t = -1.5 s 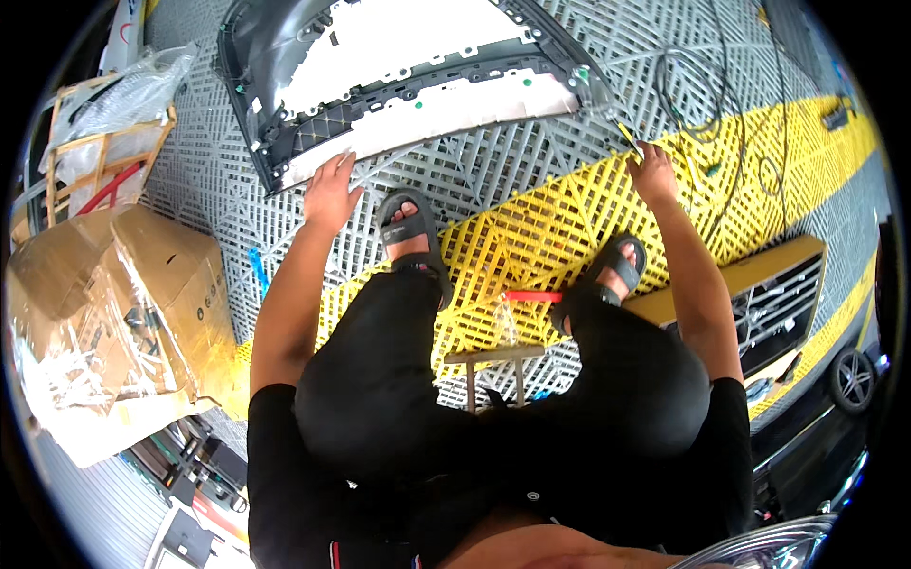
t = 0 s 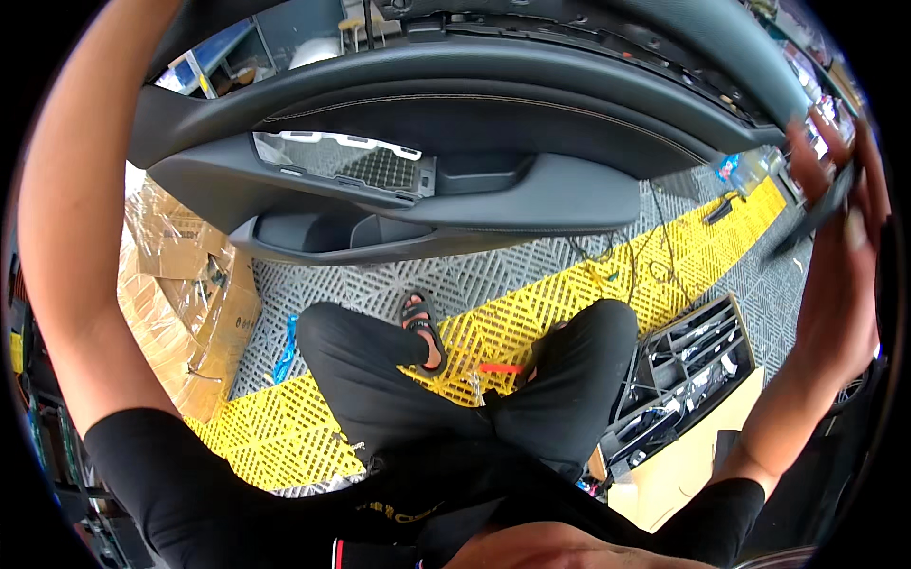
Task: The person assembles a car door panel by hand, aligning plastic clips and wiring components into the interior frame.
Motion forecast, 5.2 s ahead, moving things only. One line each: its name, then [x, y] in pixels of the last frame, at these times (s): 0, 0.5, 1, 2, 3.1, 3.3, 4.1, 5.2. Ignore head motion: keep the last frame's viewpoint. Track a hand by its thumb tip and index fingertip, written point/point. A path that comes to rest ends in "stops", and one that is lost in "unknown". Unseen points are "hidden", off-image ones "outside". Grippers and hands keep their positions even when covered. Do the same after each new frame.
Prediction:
black car door panel: [441, 128] [445, 183] [503, 196] [511, 279] [458, 312] [458, 301] [450, 320] [451, 313]
yellow and black utility knife: [816, 216] hidden hidden hidden hidden [606, 252] [578, 271] hidden

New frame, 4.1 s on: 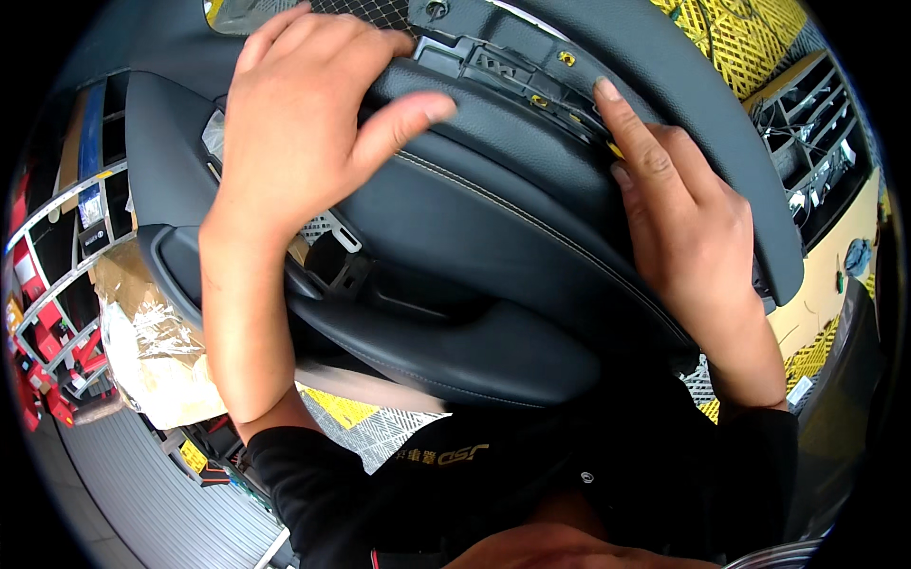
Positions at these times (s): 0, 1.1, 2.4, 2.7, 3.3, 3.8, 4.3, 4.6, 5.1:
black car door panel: [455, 206] [455, 194] [451, 198] [446, 196] [436, 197] stops
left hand: [425, 111]/[389, 33] [446, 146]/[388, 55] [438, 143]/[385, 56] [438, 142]/[385, 56] [442, 139]/[389, 59] [454, 139]/[394, 56] [454, 136]/[395, 60] [446, 138]/[390, 65] [443, 140]/[389, 59]
right hand: [632, 164]/[593, 85] [622, 199]/[574, 129] [627, 202]/[581, 128] [630, 199]/[577, 128] [638, 183]/[575, 122] [634, 178]/[576, 122] [635, 175]/[570, 120] [635, 174]/[559, 121] [647, 188]/[571, 127]

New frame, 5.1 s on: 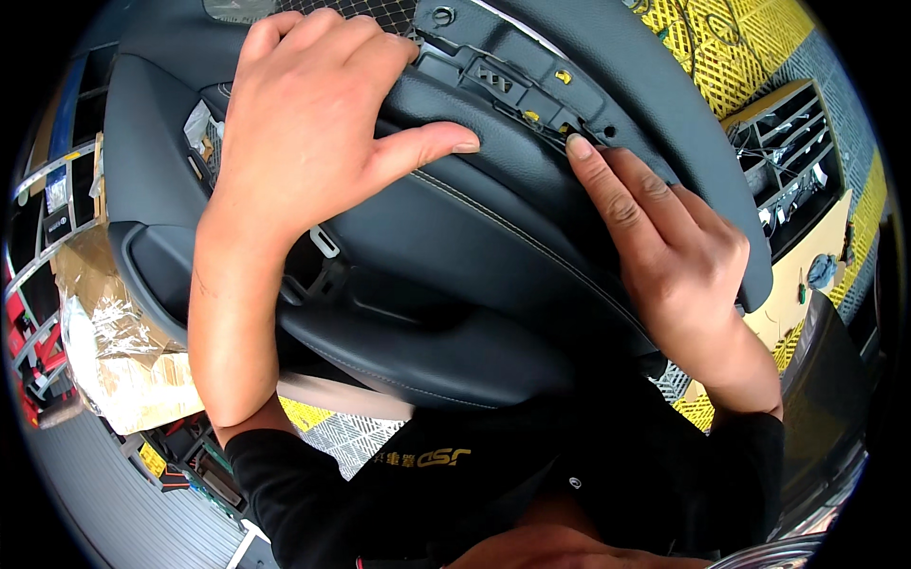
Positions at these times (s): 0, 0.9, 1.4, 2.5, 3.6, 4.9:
right hand: [638, 206]/[577, 144] [624, 204]/[585, 145] [616, 205]/[582, 146] [638, 194]/[584, 137] [624, 184]/[584, 133] [619, 187]/[591, 137]

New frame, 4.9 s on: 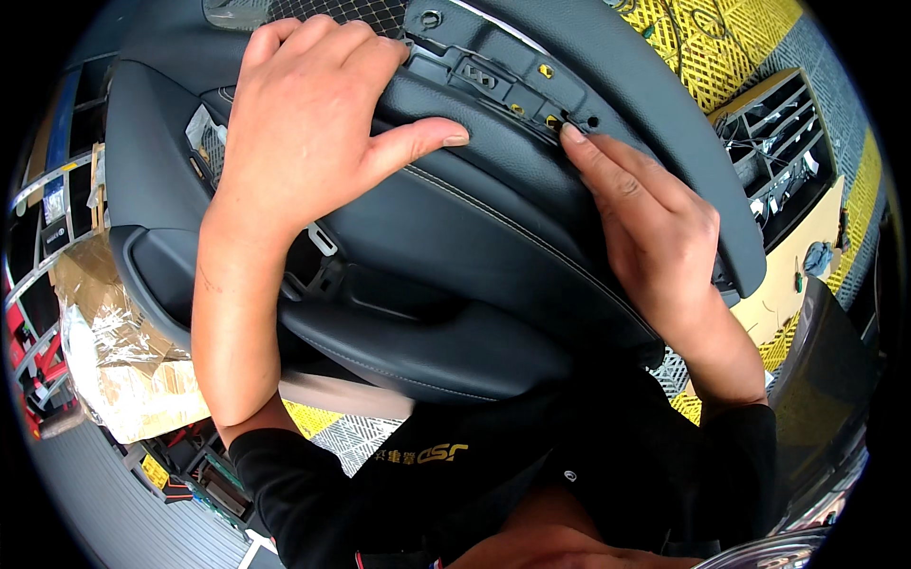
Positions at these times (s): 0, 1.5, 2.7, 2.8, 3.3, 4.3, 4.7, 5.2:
left hand: [430, 136]/[386, 55] [454, 134]/[370, 70] [447, 129]/[367, 79] [458, 132]/[370, 81] [458, 128]/[370, 78] [452, 133]/[368, 84] [455, 136]/[369, 85] [444, 129]/[359, 79]
right hand: [603, 177]/[572, 129] [649, 223]/[628, 178] [652, 220]/[635, 179] [653, 222]/[633, 179] [656, 229]/[629, 179] stops

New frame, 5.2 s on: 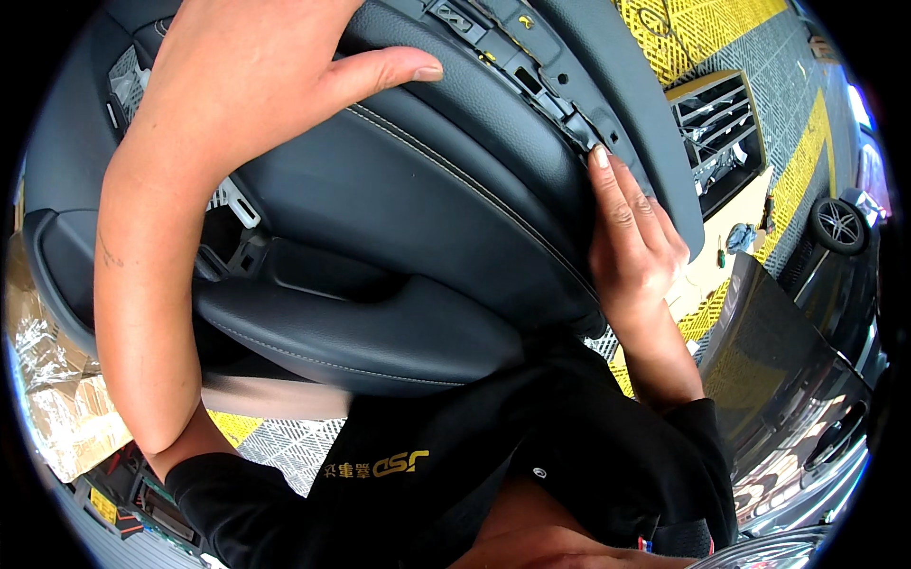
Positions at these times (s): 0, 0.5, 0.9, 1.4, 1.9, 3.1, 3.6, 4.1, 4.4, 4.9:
black car door panel: [377, 162] [379, 159] [376, 157] [389, 156] [390, 158] [389, 161] [388, 167] [386, 171] [391, 170] [398, 168]
left hand: [407, 70]/[322, 6] [420, 70]/[337, 5] [416, 70]/[335, 7] [408, 76]/outside [381, 71]/outside [381, 62]/outside [380, 66]/outside [369, 71]/outside [362, 74]/outside [367, 73]/outside
right hand: [612, 197]/[595, 144] [613, 203]/[589, 145] [610, 202]/[585, 144] [613, 195]/[593, 147] [607, 202]/[592, 150] [602, 186]/[587, 144] [603, 189]/[581, 143] [607, 197]/[598, 153] [616, 202]/[617, 158] [603, 208]/[600, 159]

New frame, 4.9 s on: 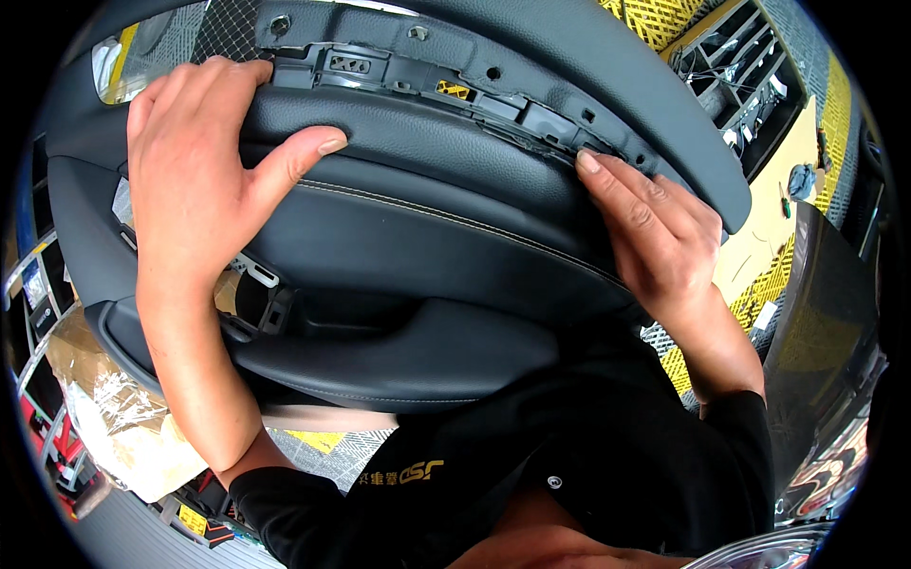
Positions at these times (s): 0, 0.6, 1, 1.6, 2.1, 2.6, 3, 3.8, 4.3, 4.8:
right hand: [611, 200]/[581, 153] [619, 202]/[577, 153] [614, 205]/[587, 155] [615, 193]/[588, 152] [617, 189]/[586, 148] [620, 184]/[579, 145] [636, 196]/[587, 146] [610, 185]/[585, 151] [606, 181]/[568, 140] [606, 195]/[563, 149]

